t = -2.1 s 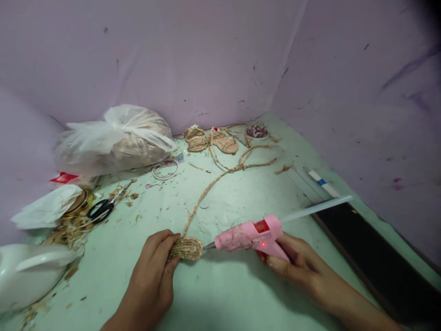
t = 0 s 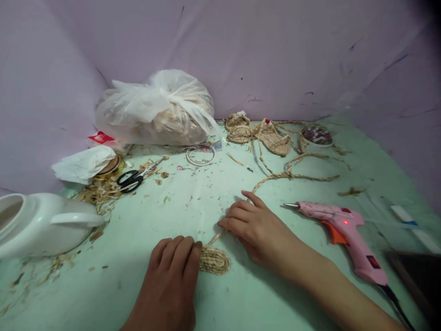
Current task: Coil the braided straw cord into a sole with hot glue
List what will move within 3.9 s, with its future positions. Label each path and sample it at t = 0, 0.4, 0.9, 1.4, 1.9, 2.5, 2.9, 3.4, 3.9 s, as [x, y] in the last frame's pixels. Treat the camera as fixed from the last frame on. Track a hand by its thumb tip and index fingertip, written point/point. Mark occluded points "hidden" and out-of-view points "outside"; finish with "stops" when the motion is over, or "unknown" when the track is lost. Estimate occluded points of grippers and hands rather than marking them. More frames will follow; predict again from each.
coiled braided straw cord sole: [208, 260] [208, 257] [209, 257] [206, 250] [203, 248] [211, 250] [223, 269] [221, 266] [226, 265]
left hand: [182, 275]/[204, 250] [180, 273]/[204, 247] [181, 274]/[205, 247] [179, 271]/[197, 245] [191, 262]/[193, 250] [204, 264]/[205, 233] [192, 274]/[214, 247] [201, 262]/[211, 245] [191, 264]/[202, 245]
right hand: [238, 231]/[219, 232] [243, 241]/[222, 243] [247, 255]/[229, 255] [246, 249]/[234, 250] [237, 252]/[221, 242] [231, 269]/[218, 263] [221, 290]/[219, 235] [233, 286]/[222, 234] [255, 281]/[243, 260]

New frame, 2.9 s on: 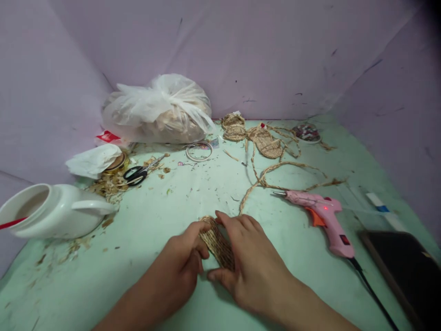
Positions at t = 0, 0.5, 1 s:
left hand: [192, 249]/[210, 229] [199, 242]/[208, 228] [191, 244]/[200, 229]
right hand: [217, 263]/[215, 219] [227, 261]/[218, 218] [246, 256]/[235, 240]

